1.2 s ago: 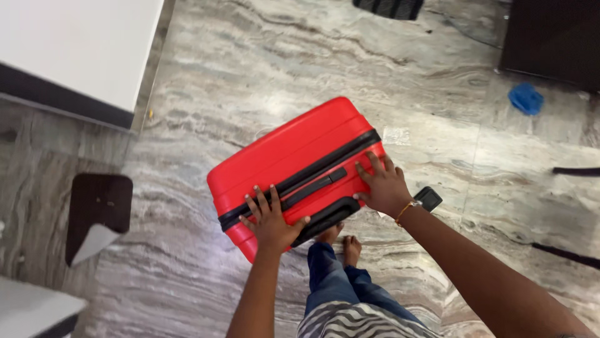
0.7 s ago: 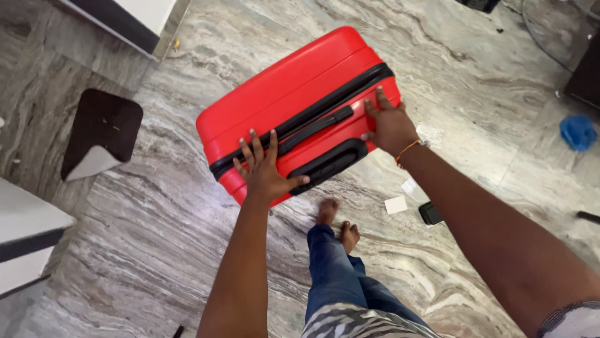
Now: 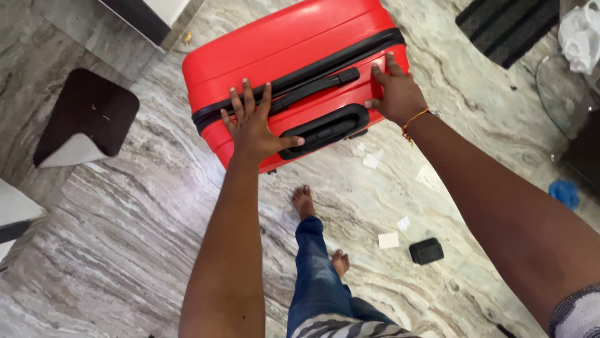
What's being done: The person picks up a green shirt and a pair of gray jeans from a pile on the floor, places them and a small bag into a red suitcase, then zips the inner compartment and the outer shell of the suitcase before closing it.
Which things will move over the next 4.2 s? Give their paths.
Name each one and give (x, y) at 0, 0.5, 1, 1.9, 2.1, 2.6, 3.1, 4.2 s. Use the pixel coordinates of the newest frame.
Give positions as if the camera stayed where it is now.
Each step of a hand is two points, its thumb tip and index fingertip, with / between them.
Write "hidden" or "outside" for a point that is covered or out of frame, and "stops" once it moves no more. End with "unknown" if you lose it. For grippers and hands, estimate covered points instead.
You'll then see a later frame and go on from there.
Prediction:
red hard-shell suitcase: (295, 81) (289, 71) (277, 73) (263, 80) (260, 82) (263, 92) (275, 110) (287, 253)
left hand: (304, 147)/(267, 84) (305, 137)/(261, 78) (306, 128)/(255, 80) (292, 135)/(243, 90) (290, 133)/(240, 91) (288, 135)/(237, 103) (278, 170)/(235, 153) outside
right hand: (364, 108)/(373, 63) (364, 96)/(367, 52) (352, 78)/(345, 37) (334, 88)/(328, 48) (333, 88)/(326, 50) (332, 93)/(324, 58) (345, 117)/(343, 81) (392, 129)/(398, 131)

